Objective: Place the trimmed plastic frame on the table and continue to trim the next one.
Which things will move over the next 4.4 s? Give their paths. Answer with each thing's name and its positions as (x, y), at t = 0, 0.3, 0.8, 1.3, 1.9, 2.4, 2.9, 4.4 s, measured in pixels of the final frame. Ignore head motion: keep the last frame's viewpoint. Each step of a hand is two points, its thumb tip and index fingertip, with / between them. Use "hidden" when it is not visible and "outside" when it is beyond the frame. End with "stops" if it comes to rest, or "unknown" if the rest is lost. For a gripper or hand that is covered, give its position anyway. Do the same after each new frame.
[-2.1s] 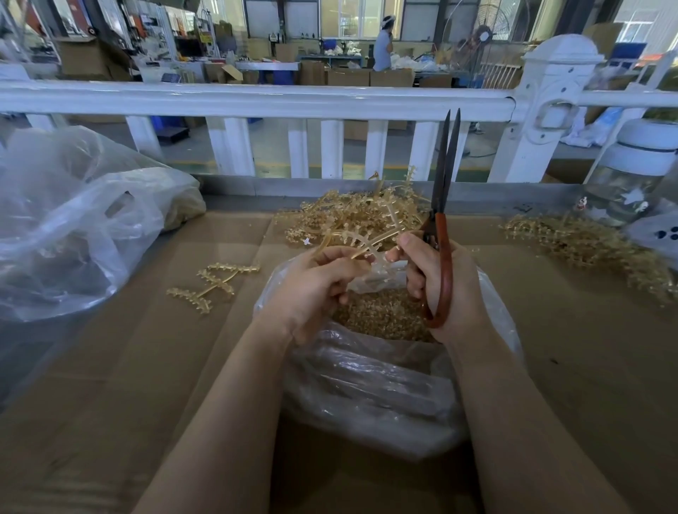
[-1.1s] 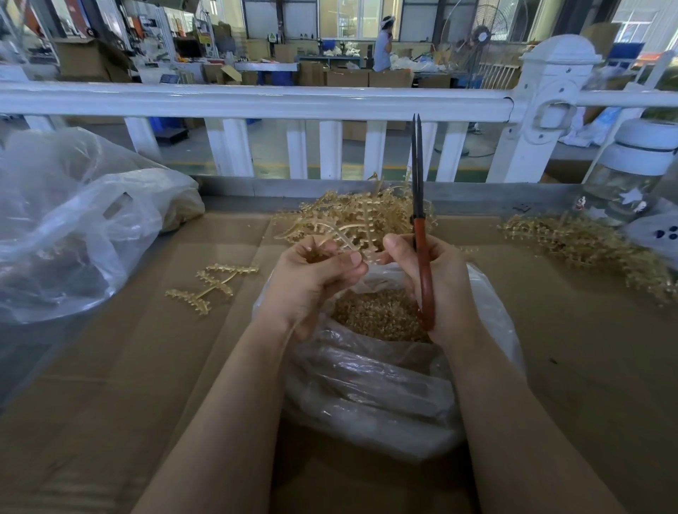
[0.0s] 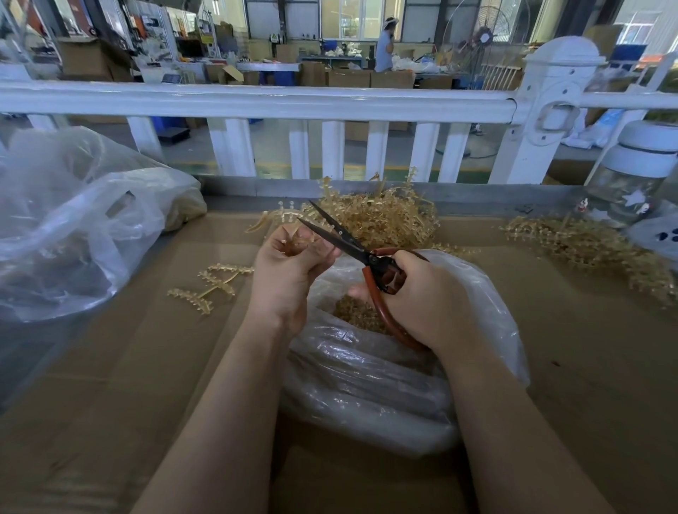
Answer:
red-handled scissors: (373, 262) (372, 261) (372, 260) (373, 259) (373, 258) (374, 258) (375, 257) (389, 239)
gold plastic branched frame: (300, 219) (299, 217) (297, 215) (297, 215) (301, 216) (306, 217) (307, 220) (345, 236)
left hand: (332, 244)/(316, 243) (332, 245)/(312, 243) (328, 246)/(309, 241) (332, 249)/(314, 242) (337, 251)/(320, 237) (340, 255)/(322, 242) (340, 256)/(320, 246) (348, 243)/(354, 248)
right hand: (347, 283)/(374, 271) (348, 283)/(370, 270) (349, 283)/(375, 271) (352, 278)/(378, 273) (351, 280)/(378, 266) (352, 282)/(378, 268) (351, 281)/(375, 272) (365, 266)/(372, 266)

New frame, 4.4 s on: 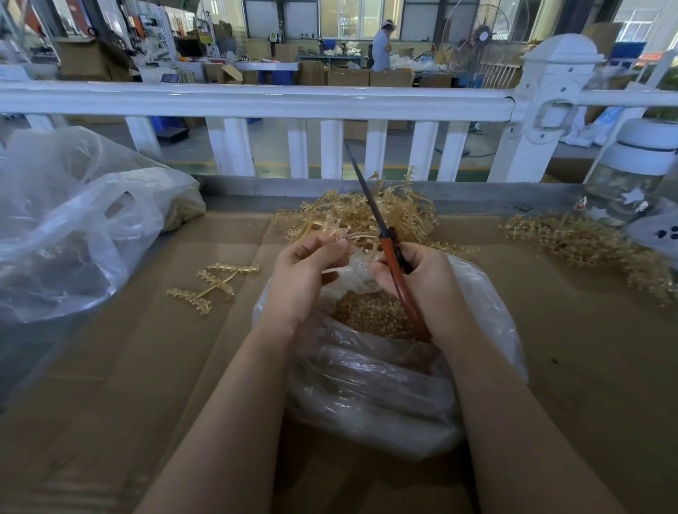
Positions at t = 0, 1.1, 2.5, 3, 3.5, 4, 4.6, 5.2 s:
red-handled scissors: (388, 237) (367, 267) (372, 256) stops
gold plastic branched frame: (344, 235) (291, 220) (308, 232) (308, 231) (308, 230) (306, 229) (302, 226) (303, 225)
left hand: (347, 242)/(352, 246) (295, 228)/(305, 231) (322, 240)/(326, 247) (325, 237)/(332, 243) (327, 238)/(333, 239) (327, 237)/(330, 241) (322, 233)/(324, 244) (321, 231)/(323, 241)
right hand: (364, 265)/(371, 265) (349, 287)/(364, 268) (349, 276)/(385, 275) (348, 280)/(374, 268) (348, 279)/(380, 275) (347, 280)/(377, 273) (354, 277)/(382, 269) (350, 274)/(387, 275)

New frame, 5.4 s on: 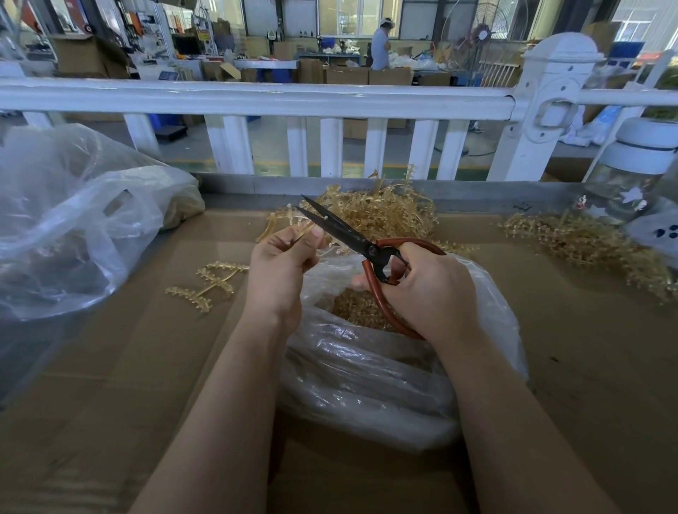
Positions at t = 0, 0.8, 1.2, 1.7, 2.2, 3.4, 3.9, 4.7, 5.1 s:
red-handled scissors: (373, 252) (375, 246) (380, 238) (382, 239) (373, 254) (373, 254) stops
gold plastic branched frame: (302, 223) (339, 239) (340, 240) (340, 238) (325, 239) (322, 230) stops
left hand: (321, 231)/(322, 242) (350, 253)/(346, 257) (354, 257)/(346, 258) (342, 238)/(343, 241) (330, 238)/(342, 233) (328, 233)/(337, 227) (328, 232)/(338, 225) (321, 232)/(327, 232) (320, 231)/(334, 231)
right hand: (350, 273)/(389, 275) (361, 264)/(375, 277) (362, 262)/(371, 269) (359, 259)/(372, 266) (349, 278)/(379, 266) (347, 278)/(373, 272) (345, 278)/(373, 268) (341, 283)/(375, 274) (343, 287)/(370, 273)

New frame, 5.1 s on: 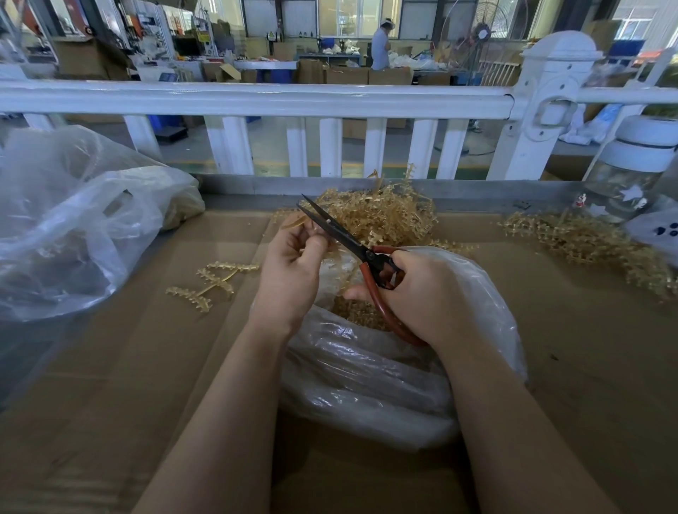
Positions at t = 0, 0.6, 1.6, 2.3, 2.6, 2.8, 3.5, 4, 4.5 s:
red-handled scissors: (369, 256) (371, 251) (410, 221) (418, 218) (421, 216) (419, 218) (389, 235) (366, 253) (367, 254)
gold plastic branched frame: (322, 232) (328, 237) (358, 237) (363, 234) (366, 228) (359, 225) (340, 215) (320, 205) (311, 204)
left hand: (319, 230)/(333, 230) (313, 226)/(323, 230) (341, 249)/(357, 258) (326, 222)/(356, 248) (339, 240)/(375, 266) (347, 244)/(360, 249) (333, 239)/(336, 224) (327, 233)/(327, 216) (329, 234)/(325, 221)
right hand: (342, 285)/(369, 272) (343, 280)/(365, 277) (379, 244)/(384, 255) (387, 237)/(391, 251) (388, 239)/(397, 253) (386, 236)/(397, 257) (360, 254)/(375, 258) (346, 280)/(369, 261) (343, 279)/(374, 267)

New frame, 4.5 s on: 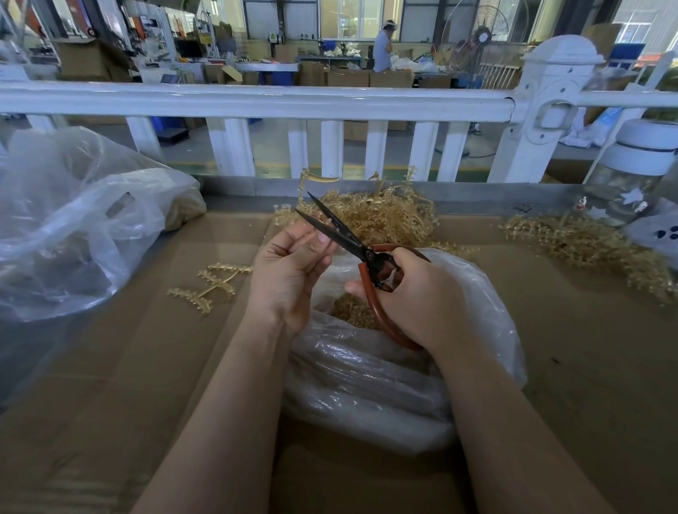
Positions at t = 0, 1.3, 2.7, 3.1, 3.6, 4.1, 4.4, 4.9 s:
red-handled scissors: (368, 256) (369, 255) (370, 254) (370, 254) (369, 253) (372, 249) (390, 236) (388, 237)
gold plastic branched frame: (312, 207) (315, 206) (321, 202) (321, 202) (319, 201) (342, 222) (351, 234) (349, 229)
left hand: (330, 236)/(326, 223) (333, 240)/(328, 229) (333, 246)/(334, 243) (334, 246)/(333, 243) (336, 245)/(332, 239) (343, 250)/(335, 238) (368, 268)/(360, 260) (369, 265)/(358, 256)
right hand: (343, 281)/(375, 269) (347, 279)/(377, 273) (348, 280)/(376, 275) (345, 280)/(377, 280) (347, 281)/(381, 284) (356, 265)/(371, 281) (368, 257)/(372, 266) (369, 264)/(370, 265)

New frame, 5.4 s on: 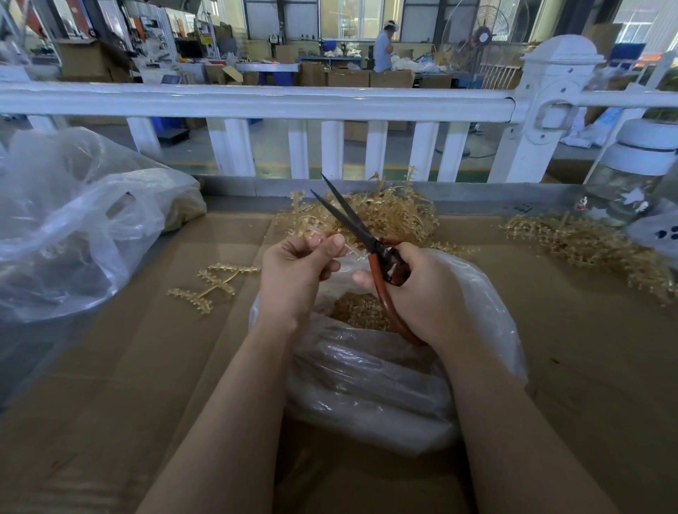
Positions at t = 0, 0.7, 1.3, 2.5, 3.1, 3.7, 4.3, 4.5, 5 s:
gold plastic branched frame: (324, 223) (328, 218) (336, 217) (344, 216) stops
left hand: (338, 240)/(339, 245) (330, 243)/(333, 244) (333, 240)/(337, 248) (337, 250)/(335, 246) (335, 246)/(338, 244) (334, 245)/(336, 242) (326, 235)/(330, 238) (326, 232)/(330, 238) (330, 238)/(339, 244)
right hand: (352, 274)/(370, 261) (354, 279)/(380, 264) (354, 278)/(385, 272) (353, 276)/(380, 265) (354, 278)/(384, 272) (352, 278)/(382, 273) (353, 277)/(377, 269) (353, 278)/(382, 272) (352, 277)/(378, 264)

